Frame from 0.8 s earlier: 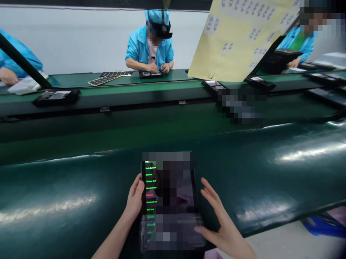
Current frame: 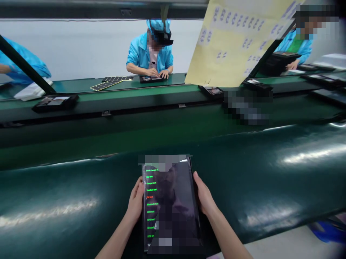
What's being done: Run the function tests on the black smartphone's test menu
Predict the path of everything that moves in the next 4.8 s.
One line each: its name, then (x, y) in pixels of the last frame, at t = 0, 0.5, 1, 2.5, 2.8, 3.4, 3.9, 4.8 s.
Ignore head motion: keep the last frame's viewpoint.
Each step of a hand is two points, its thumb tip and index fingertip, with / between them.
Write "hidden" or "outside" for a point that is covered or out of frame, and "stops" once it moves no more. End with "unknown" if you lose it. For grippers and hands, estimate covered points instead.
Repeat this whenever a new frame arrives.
black smartphone with test menu: (170, 202) (171, 202) (171, 202) (169, 204) (169, 205) (180, 214) (186, 213) (187, 170)
left hand: (144, 181)/(148, 178) (151, 186)/(151, 177) (152, 196)/(149, 176) (155, 194)/(149, 170) (155, 196)/(148, 169) (149, 202)/(149, 183) (152, 189)/(155, 176) unknown
right hand: (192, 171)/(181, 176) (191, 174)/(180, 175) (190, 173)/(181, 175) (187, 175)/(177, 176) (188, 175)/(178, 176) (217, 180)/(201, 168) (223, 178)/(207, 170) (197, 155)/(188, 161)

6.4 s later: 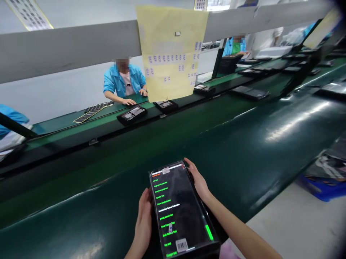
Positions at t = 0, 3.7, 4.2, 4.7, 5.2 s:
left hand: (147, 199)/(145, 188) (153, 179)/(157, 177) (152, 179)/(157, 179) (152, 179)/(155, 181) (158, 184)/(155, 182)

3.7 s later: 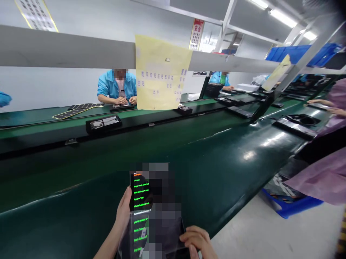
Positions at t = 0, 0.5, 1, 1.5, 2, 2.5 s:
left hand: (130, 187)/(135, 186) (130, 187)/(136, 187) (130, 187)/(133, 190) (135, 192)/(133, 191) (134, 196)/(133, 190) (139, 209)/(131, 192)

